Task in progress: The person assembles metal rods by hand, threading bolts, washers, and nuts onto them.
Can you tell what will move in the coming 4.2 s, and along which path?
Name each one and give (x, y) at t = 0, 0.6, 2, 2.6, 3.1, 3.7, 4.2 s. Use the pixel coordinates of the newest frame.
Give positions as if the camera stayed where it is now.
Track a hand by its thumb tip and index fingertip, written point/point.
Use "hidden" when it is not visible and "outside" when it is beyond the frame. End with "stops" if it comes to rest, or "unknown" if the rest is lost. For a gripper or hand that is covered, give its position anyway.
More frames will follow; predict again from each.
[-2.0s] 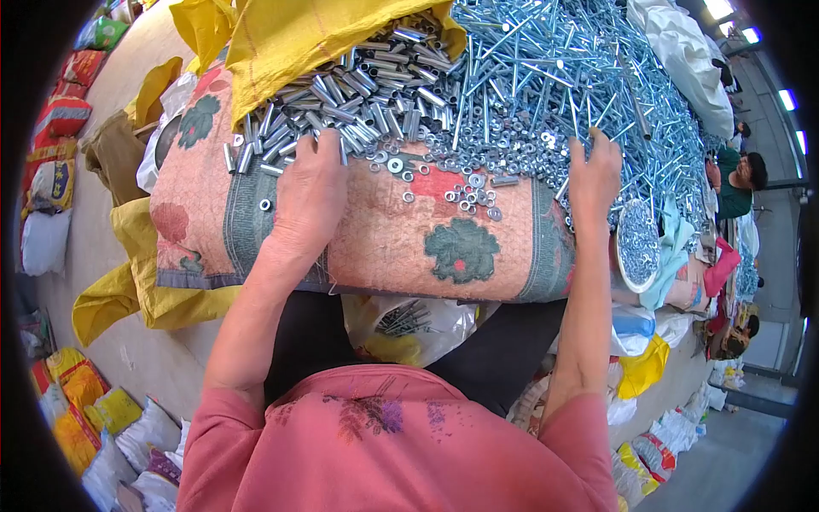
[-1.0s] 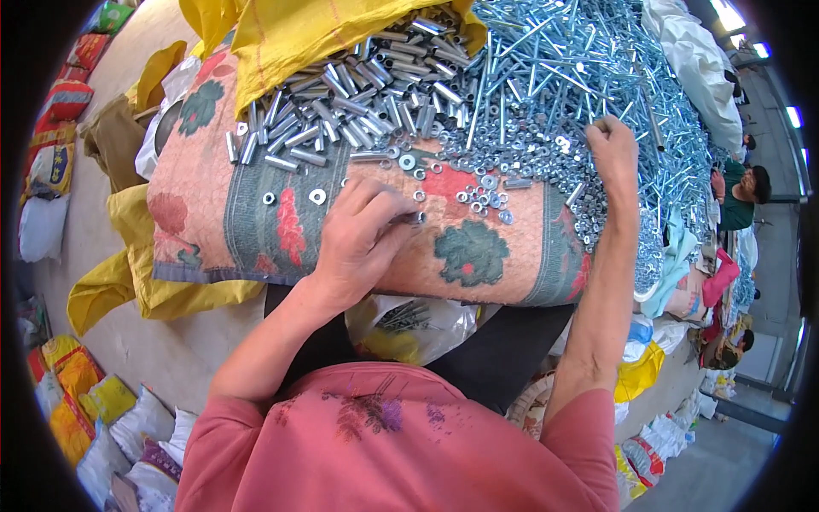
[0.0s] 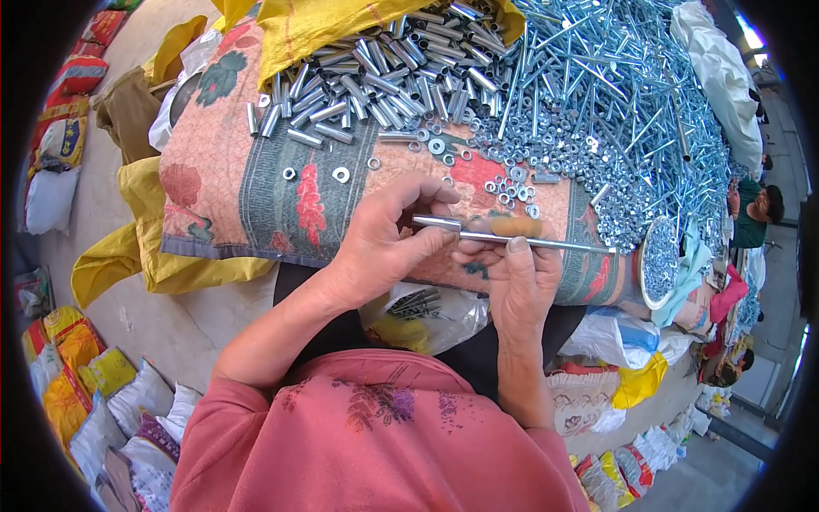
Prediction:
long steel bolt: (537, 242) (489, 280) (466, 244) (479, 252) (477, 265) (471, 229) (486, 267)
short metal sleeve: (436, 223) (440, 227) (463, 282) hidden hidden hidden hidden
flat metal washer: hidden hidden hidden (541, 236) (533, 245) (457, 241) (472, 272)
left hand: (451, 234)/(450, 203) (439, 228)/(446, 214) (479, 284)/(484, 282) (457, 271)/(466, 261) (460, 274)/(473, 288) (452, 248)/(468, 260) (470, 278)/(476, 289)
right hand: (517, 236)/(499, 221) (497, 278)/(462, 224) (542, 205)/(554, 201) (548, 230)/(537, 223) (545, 236)/(511, 240) (560, 169)/(561, 156) (546, 232)/(546, 226)

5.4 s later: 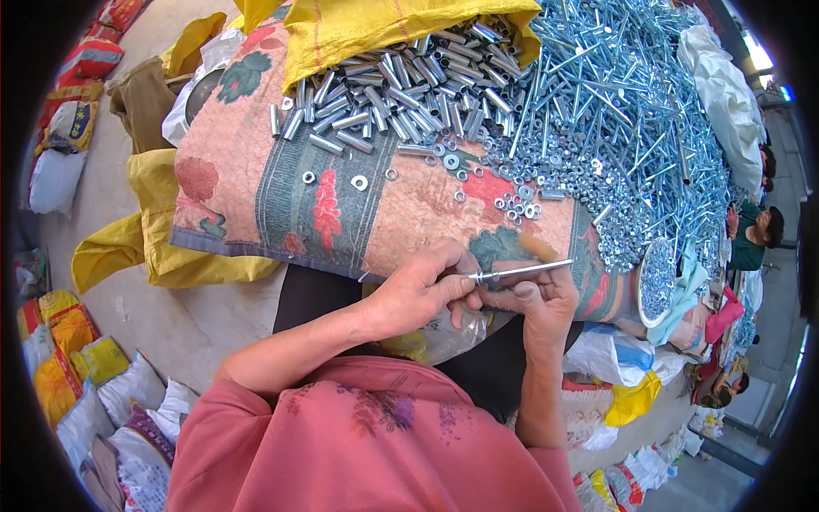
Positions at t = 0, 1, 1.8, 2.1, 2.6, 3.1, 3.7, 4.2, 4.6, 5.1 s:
long steel bolt: hidden hidden hidden (636, 153) (601, 166) (509, 245) (485, 276) (459, 238) (448, 226) (477, 250)
short metal sleeve: hidden hidden hidden hidden (461, 216) (456, 211) (454, 258) (480, 274) (442, 261) hidden
left hand: (472, 281)/(468, 285) (463, 276)/(462, 285) (330, 145)/(337, 130) (371, 169)/(374, 157) (464, 229)/(468, 224) (456, 215)/(467, 204) (461, 267)/(468, 261) (490, 274)/(489, 284) (459, 268)/(463, 251) (454, 261)/(463, 258)
right hand: (521, 276)/(525, 244) (495, 295)/(496, 269) (621, 169)/(627, 158) (624, 179)/(625, 175) (602, 183)/(609, 181) (538, 277)/(523, 253) (523, 290)/(506, 277) (528, 216)/(538, 204) (544, 231)/(551, 228) (543, 206)/(545, 194)

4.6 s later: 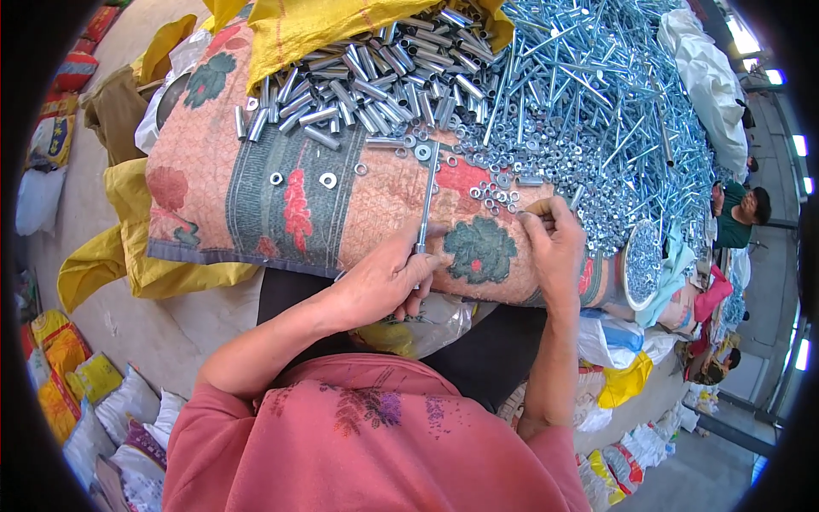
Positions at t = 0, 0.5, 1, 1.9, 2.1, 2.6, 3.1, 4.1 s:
long steel bolt: (425, 220) (455, 244) (459, 253) (459, 260) (462, 261) (470, 267) (461, 259) (451, 290)
flat metal washer: hidden hidden hidden (525, 235) (523, 237) (454, 273) (445, 266) (434, 290)
left hand: (437, 263)/(441, 245) (432, 256)/(442, 252) (435, 263)/(441, 266) (435, 272)/(437, 277) (438, 271)/(439, 280) (444, 277)/(447, 280) (437, 271)/(437, 282) (432, 291)/(418, 299)
right hand: (525, 220)/(532, 217) (523, 195)/(525, 182) (533, 204)/(531, 192) (527, 233)/(528, 227) (523, 242)/(526, 233) (565, 192)/(569, 186) (538, 235)/(543, 217) (474, 293)/(479, 274)

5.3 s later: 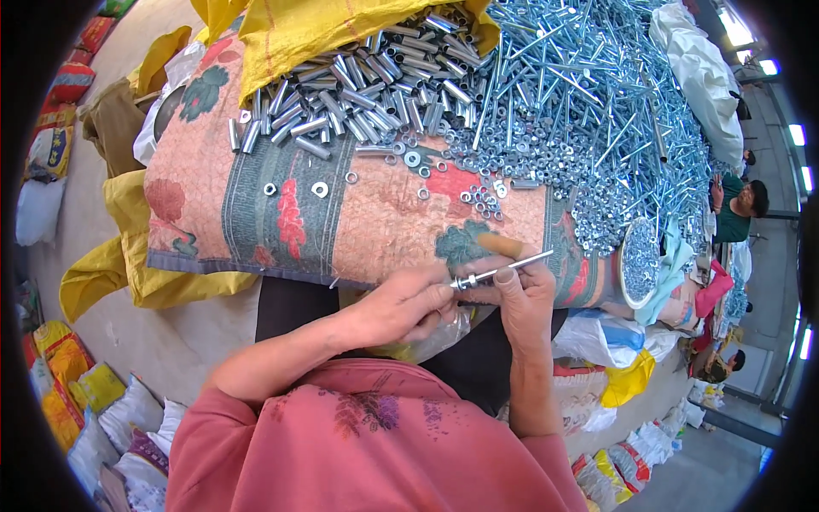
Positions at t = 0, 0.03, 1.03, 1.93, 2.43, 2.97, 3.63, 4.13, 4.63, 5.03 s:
long steel bolt: hidden hidden hidden hidden (511, 236) (408, 226) (426, 227) (429, 231) (445, 265) (449, 273)
short metal sleeve: hidden hidden hidden hidden (421, 228) (395, 214) (416, 263) (410, 261) hidden hidden
left hand: (453, 288)/(451, 310) (447, 281)/(446, 304) (453, 311)/(444, 300) (353, 170)/(346, 157) (429, 229)/(429, 230) (399, 217)/(409, 215) (425, 256)/(436, 250) (419, 263)/(436, 250) (427, 280)/(440, 271) (429, 286)/(437, 278)
right hand: (502, 268)/(488, 239) (502, 268)/(492, 236) (466, 292)/(465, 288) (572, 137)/(572, 123) (582, 248)/(566, 232) (450, 273)/(456, 290) (515, 195)/(521, 194) (517, 220)/(519, 211) (513, 221)/(518, 208) (518, 240)/(520, 238)

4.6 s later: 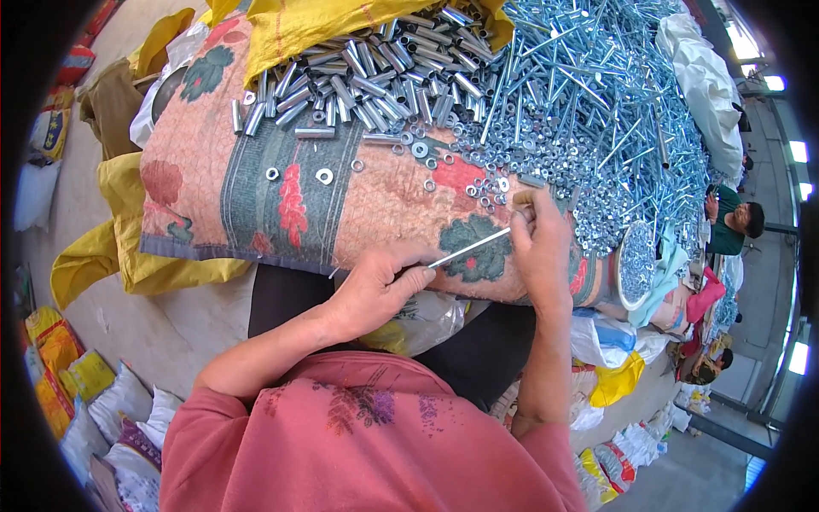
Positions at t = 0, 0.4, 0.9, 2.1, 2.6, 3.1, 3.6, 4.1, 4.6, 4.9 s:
long steel bolt: (448, 259) (451, 266) (456, 268) (459, 265) (466, 271) (455, 266) (471, 270) (473, 234) (477, 249) (489, 268)
flat metal washer: hidden (520, 245) (520, 244) (480, 257) (451, 277) (440, 273) (453, 276) (449, 246) (455, 257) (463, 275)
small hex nut: hidden hidden hidden hidden hidden (518, 237) (463, 273) (463, 239) (464, 253) (472, 273)
left hand: (430, 273)/(442, 265) (430, 279)/(438, 271) (438, 281)/(442, 278) (440, 281)/(443, 282) (440, 284)/(444, 284) (435, 279)/(432, 284) (449, 276)/(448, 277) (439, 256)/(442, 282) (441, 261)/(444, 286) (447, 269)/(450, 297)
right hand: (515, 218)/(521, 206) (521, 237)/(523, 235) (524, 245)/(531, 242) (552, 224)/(568, 201) (554, 193)/(562, 192) (532, 234)/(533, 220) (470, 280)/(472, 256) (499, 266)/(495, 241) (524, 253)/(503, 229) (500, 266)/(486, 245)

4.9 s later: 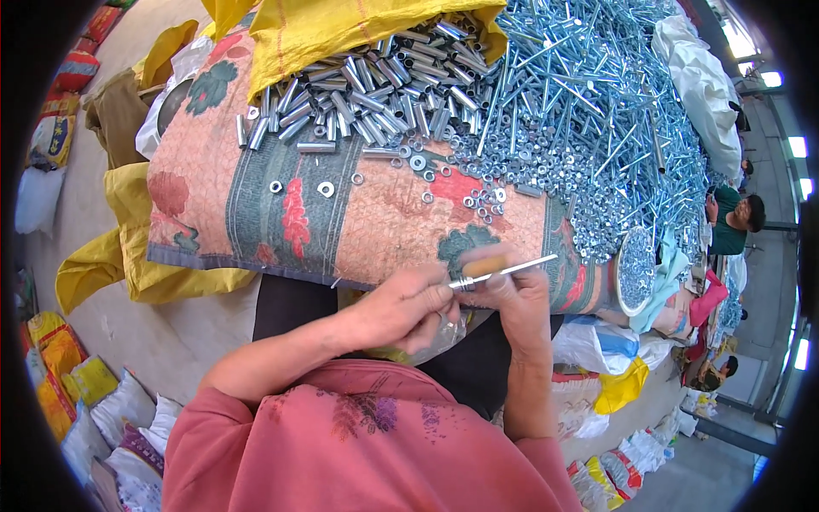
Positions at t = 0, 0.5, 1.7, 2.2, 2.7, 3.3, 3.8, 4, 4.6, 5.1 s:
long steel bolt: hidden hidden hidden hidden (524, 189) (429, 260) (415, 233) (360, 169) (396, 166) (359, 211)
long steel bolt: hidden hidden hidden hidden (528, 195) (516, 196) (505, 196) (518, 217) (507, 223) (459, 262)
short metal sleeve: hidden hidden hidden hidden (391, 207) (399, 245) (436, 246) (370, 212) (358, 232) (349, 248)
left hand: (445, 278)/(449, 306) (430, 304)/(429, 289) (321, 141)/(320, 124) (323, 162)/(322, 144) (395, 216)/(403, 200) (411, 263)/(415, 255) (440, 239)/(438, 251) (382, 154)/(387, 177) (384, 183)/(381, 171) (403, 225)/(403, 227)
right hand: (497, 274)/(483, 255) (459, 286)/(458, 282) (561, 126)/(578, 117) (565, 125)/(577, 116) (540, 212)/(530, 207) (462, 271)/(463, 267) (504, 214)/(493, 194) (524, 216)/(514, 200) (520, 221)/(497, 206) (486, 263)/(439, 229)

